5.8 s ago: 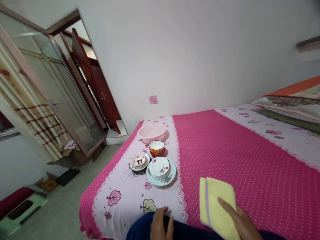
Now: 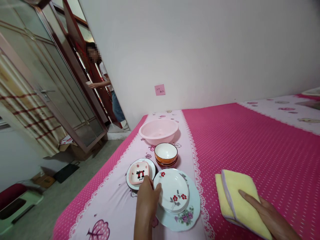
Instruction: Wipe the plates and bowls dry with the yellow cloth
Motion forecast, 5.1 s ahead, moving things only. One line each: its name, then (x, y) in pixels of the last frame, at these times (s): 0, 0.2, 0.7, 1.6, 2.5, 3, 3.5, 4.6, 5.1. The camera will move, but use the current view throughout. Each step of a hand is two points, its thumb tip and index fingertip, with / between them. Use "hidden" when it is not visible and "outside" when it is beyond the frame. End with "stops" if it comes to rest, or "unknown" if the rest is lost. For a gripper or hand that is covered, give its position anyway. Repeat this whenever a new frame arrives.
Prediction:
yellow cloth with lilac trim: (240, 200) (239, 200) (240, 200) (250, 205) (215, 188) (210, 190) (218, 178) (214, 182) (216, 186)
small white plate with red flowers: (171, 189) (170, 188) (179, 177) (193, 177) (206, 183) (202, 182) (223, 198) (222, 202) (197, 179)
left hand: (157, 184)/(154, 186) (158, 180)/(154, 182) (168, 173)/(169, 167) (172, 169)/(183, 163) (185, 170)/(207, 167) (182, 170)/(201, 168) (197, 176)/(213, 172) (199, 177)/(213, 174) (174, 169)/(184, 162)
right hand: (236, 191)/(237, 192) (234, 191)/(236, 192) (237, 190)/(234, 191) (253, 193)/(239, 184) (203, 213)/(209, 174) (220, 212)/(199, 187) (227, 196)/(207, 176) (223, 205)/(210, 179) (237, 205)/(209, 180)

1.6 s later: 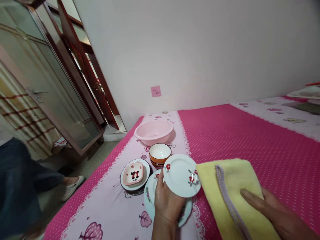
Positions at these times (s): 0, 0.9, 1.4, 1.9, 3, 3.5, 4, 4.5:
yellow cloth with lilac trim: (235, 200) (203, 186) (199, 188) (207, 176) (202, 180) (205, 184) (194, 194) (218, 175)
small white plate with red flowers: (182, 175) (194, 180) (190, 180) (208, 194) (207, 197) (185, 177) (194, 181) (203, 185)
left hand: (164, 168)/(175, 162) (177, 170)/(197, 166) (174, 170)/(192, 167) (188, 175)/(202, 170) (189, 176)/(202, 172) (166, 169)/(176, 161) unknown
right hand: (237, 189)/(227, 181) (193, 209)/(198, 172) (208, 208)/(189, 185) (214, 193)/(197, 174) (210, 201)/(198, 176) (224, 201)/(198, 178) (207, 211)/(190, 192) (228, 190)/(212, 171)

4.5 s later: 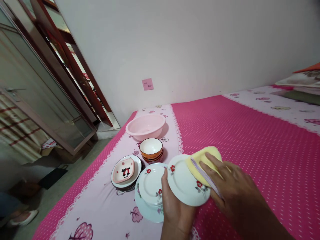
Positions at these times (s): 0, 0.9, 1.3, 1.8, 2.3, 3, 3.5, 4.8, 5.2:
yellow cloth with lilac trim: (206, 167) (194, 175) (205, 173) (187, 195) (202, 191) (227, 186) (211, 200) (215, 225) (216, 225)
small white plate with red flowers: (189, 180) (184, 177) (183, 176) (189, 185) (197, 196) (191, 194) (184, 177) (191, 187) (192, 183)
right hand: (216, 181)/(200, 164) (207, 192)/(190, 173) (226, 189)/(198, 169) (197, 204)/(181, 186) unknown

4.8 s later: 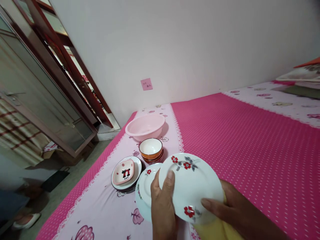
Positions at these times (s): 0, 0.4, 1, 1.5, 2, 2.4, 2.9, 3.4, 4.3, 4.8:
yellow cloth with lilac trim: (216, 227) (217, 228) (206, 223) (234, 231) (222, 175) (207, 189) (222, 167) (215, 186) (227, 182) (230, 174)
small white plate with red flowers: (191, 188) (192, 184) (188, 180) (197, 203) (179, 175) (179, 175) (202, 185) (180, 173) (186, 174) (215, 195)
left hand: (170, 168)/(164, 163) (173, 167)/(171, 160) (166, 167)/(159, 168) (179, 172)/(187, 174) (161, 164)/(165, 158) (162, 164)/(174, 158) (182, 170)/(187, 161) (163, 164)/(175, 156) (170, 165)/(182, 156) (193, 172)/(206, 166)
right hand: (198, 199)/(183, 177) (201, 211)/(182, 183) (194, 203)/(181, 177) (218, 223)/(187, 190) (222, 177)/(213, 159) (203, 204)/(183, 190) (217, 182)/(197, 170) (203, 199)/(187, 188) (219, 197)/(199, 190) (218, 188)/(200, 177)

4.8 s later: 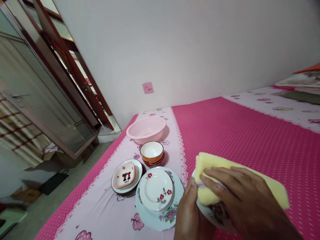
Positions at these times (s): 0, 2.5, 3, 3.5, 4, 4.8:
yellow cloth with lilac trim: (233, 179) (219, 183) (216, 188) (213, 188) (219, 186) (199, 207)
small white plate with red flowers: (218, 200) (191, 180) (208, 187) (186, 176) (177, 173) (177, 173)
left hand: (195, 176)/(208, 170) (171, 169)/(183, 160) (181, 172)/(203, 171) (167, 169)/(177, 157) (156, 169)/(162, 158) (157, 169)/(162, 158)
right hand: (221, 193)/(202, 181) (236, 197)/(216, 176) (208, 203)/(191, 189) (221, 199)/(200, 191) (232, 195)/(209, 189) (201, 209)/(194, 204)

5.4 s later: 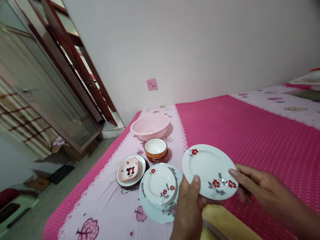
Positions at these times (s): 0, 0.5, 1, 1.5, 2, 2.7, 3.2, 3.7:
yellow cloth with lilac trim: (222, 225) (222, 225) (222, 225) (222, 225) (220, 230) outside (212, 237) (212, 237)
small white plate with red flowers: (210, 171) (219, 162) (200, 159) (197, 156) stops
left hand: (198, 172)/(197, 161) (226, 204)/(225, 195) (221, 202)/(223, 196) (220, 201)/(223, 196) (204, 186)/(210, 185) outside outside outside
right hand: (226, 171)/(231, 189) (234, 163)/(234, 170) (209, 155)/(210, 161) (205, 154)/(206, 156) (217, 227)/(211, 200) outside/(213, 219) (218, 239)/(213, 217) outside/(213, 218)

